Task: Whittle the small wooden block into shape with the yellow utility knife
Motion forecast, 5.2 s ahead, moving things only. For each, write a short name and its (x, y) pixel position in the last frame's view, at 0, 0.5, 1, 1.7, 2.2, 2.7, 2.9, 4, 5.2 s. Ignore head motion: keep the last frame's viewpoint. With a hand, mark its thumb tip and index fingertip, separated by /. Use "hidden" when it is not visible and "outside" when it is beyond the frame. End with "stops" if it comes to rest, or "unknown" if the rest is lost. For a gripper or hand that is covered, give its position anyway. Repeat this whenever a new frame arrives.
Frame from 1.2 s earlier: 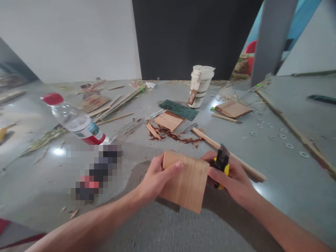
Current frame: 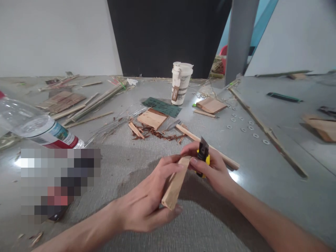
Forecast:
small wooden block: (176, 183) (175, 181) (166, 169) (165, 165) (166, 166) (166, 166) (166, 165) (161, 162) (165, 161)
yellow and black utility knife: (203, 157) (201, 155) (194, 153) (179, 177) (176, 184) (176, 185) (176, 185) (200, 155) (175, 179)
left hand: (179, 212)/(189, 167) (180, 205)/(184, 174) (170, 177)/(175, 163) (168, 178)/(170, 179) (167, 180)/(176, 177) (167, 181)/(178, 170) (166, 181)/(176, 173) (165, 172)/(166, 173) (163, 176)/(164, 180)
right hand: (188, 159)/(183, 156) (188, 156)/(183, 154) (184, 155)/(188, 152) (175, 187)/(178, 175) (174, 195)/(178, 183) (174, 195)/(178, 184) (173, 195)/(178, 184) (193, 158)/(197, 152) (172, 187)/(174, 178)

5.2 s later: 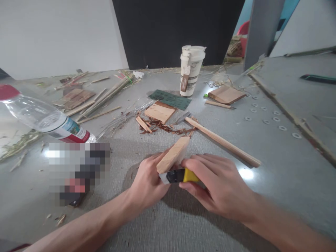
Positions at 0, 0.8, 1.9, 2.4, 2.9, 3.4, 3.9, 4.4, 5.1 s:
small wooden block: (174, 156) (175, 155) (172, 156) (172, 156) (173, 156) (176, 165) (172, 158) stops
yellow and black utility knife: (185, 176) (187, 172) (186, 174) (200, 155) (187, 175) (226, 126) (190, 170) (188, 173) (189, 172)
left hand: (172, 171)/(173, 175) (173, 171)/(178, 171) (171, 170)/(173, 176) (173, 166)/(172, 172) (171, 174)/(172, 178) (178, 174)/(174, 182) (172, 172)/(172, 178) stops
right hand: (182, 183)/(183, 174) (189, 172)/(192, 165) (182, 183)/(187, 176) (195, 160)/(197, 152) (182, 183)/(185, 175) (218, 128)/(219, 131) (187, 178)/(188, 171) (184, 180)/(187, 174) (185, 179)/(190, 176)

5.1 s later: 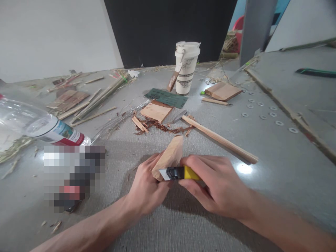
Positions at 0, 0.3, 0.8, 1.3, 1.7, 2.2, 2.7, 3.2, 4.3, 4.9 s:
small wooden block: (169, 159) (168, 159) (169, 159) (168, 159) (167, 159) (167, 158) (167, 158) (167, 159) (168, 159) (172, 169)
yellow and black utility knife: (185, 173) (185, 172) (201, 145) (190, 163) (191, 162) (208, 138) (192, 163) (191, 166) (191, 164) (208, 140)
left hand: (168, 172)/(169, 178) (168, 172)/(167, 179) (173, 169)/(171, 175) (172, 168)/(168, 178) (172, 168)/(167, 179) (172, 168)/(167, 178) (169, 170)/(167, 179) (166, 172)/(166, 180) (169, 172)/(168, 179) (175, 178)/(176, 180)
right hand: (180, 181)/(186, 177) (181, 179)/(187, 174) (194, 151)/(196, 147) (186, 169)/(189, 163) (186, 168)/(189, 161) (202, 142)/(202, 140) (186, 169)/(190, 163) (185, 173)/(190, 167) (185, 173)/(190, 166) (204, 141)/(207, 142)

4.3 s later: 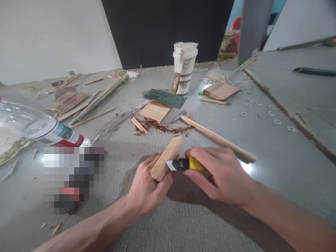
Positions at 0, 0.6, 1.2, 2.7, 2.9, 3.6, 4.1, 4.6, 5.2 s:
small wooden block: (167, 159) (172, 169) (166, 160) (166, 161) (167, 161) (167, 162) (167, 162) (168, 163) (164, 165)
yellow and black utility knife: (190, 164) (206, 139) (193, 161) (187, 175) (187, 175) (187, 176) (188, 176) (191, 165) (195, 155)
left hand: (168, 172)/(167, 179) (174, 178)/(176, 180) (169, 171)/(167, 179) (171, 174)/(169, 141) (171, 174)/(167, 140) (172, 175)/(168, 141) (173, 175)/(169, 142) (171, 175)/(172, 143) (172, 173)/(174, 146)
right hand: (184, 173)/(189, 165) (202, 140)/(206, 142) (187, 170)/(192, 162) (182, 186)/(190, 178) (182, 185)/(191, 178) (183, 186)/(191, 178) (182, 186)/(192, 178) (186, 172)/(191, 164) (190, 160)/(192, 156)

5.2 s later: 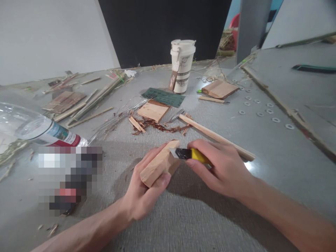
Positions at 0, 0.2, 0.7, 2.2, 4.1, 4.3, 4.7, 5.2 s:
small wooden block: (161, 165) (160, 167) (156, 174) hidden (158, 183) (158, 179) (157, 172) (162, 173)
yellow and black utility knife: (193, 155) (193, 157) (194, 161) (211, 133) (207, 143) (203, 146) stops
left hand: (169, 173)/(171, 145) (163, 173)/(170, 167) (163, 180)/(167, 180) unknown
right hand: (188, 160)/(190, 155) (188, 162)/(189, 157) (190, 167)/(190, 161) (205, 133)/(207, 136) (200, 147)/(200, 144) (197, 152)/(198, 148) (194, 156)/(196, 150) (196, 151)/(196, 147)

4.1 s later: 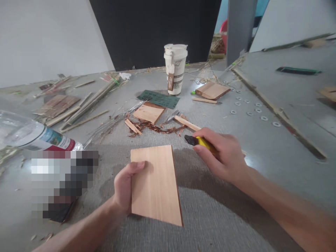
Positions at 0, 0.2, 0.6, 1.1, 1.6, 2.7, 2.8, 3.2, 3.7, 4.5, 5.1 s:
small wooden block: (155, 184) (155, 180) (154, 173) (159, 174) (158, 174) (158, 176) (159, 178) (164, 188) (157, 179) (155, 177) (155, 175)
yellow and black utility knife: (201, 143) (197, 146) (195, 148) (196, 147) (192, 159) (197, 151) (198, 153) (233, 117) (196, 157) (193, 170) (196, 162)
right hand: (194, 147)/(194, 144) (192, 152)/(192, 148) (189, 155)/(191, 150) (191, 151)/(191, 147) (187, 166)/(192, 159) (191, 158)/(195, 148) (188, 161)/(194, 151) (222, 117)/(221, 118) (191, 162)/(196, 156) (189, 181)/(196, 167) (190, 171)/(197, 159)

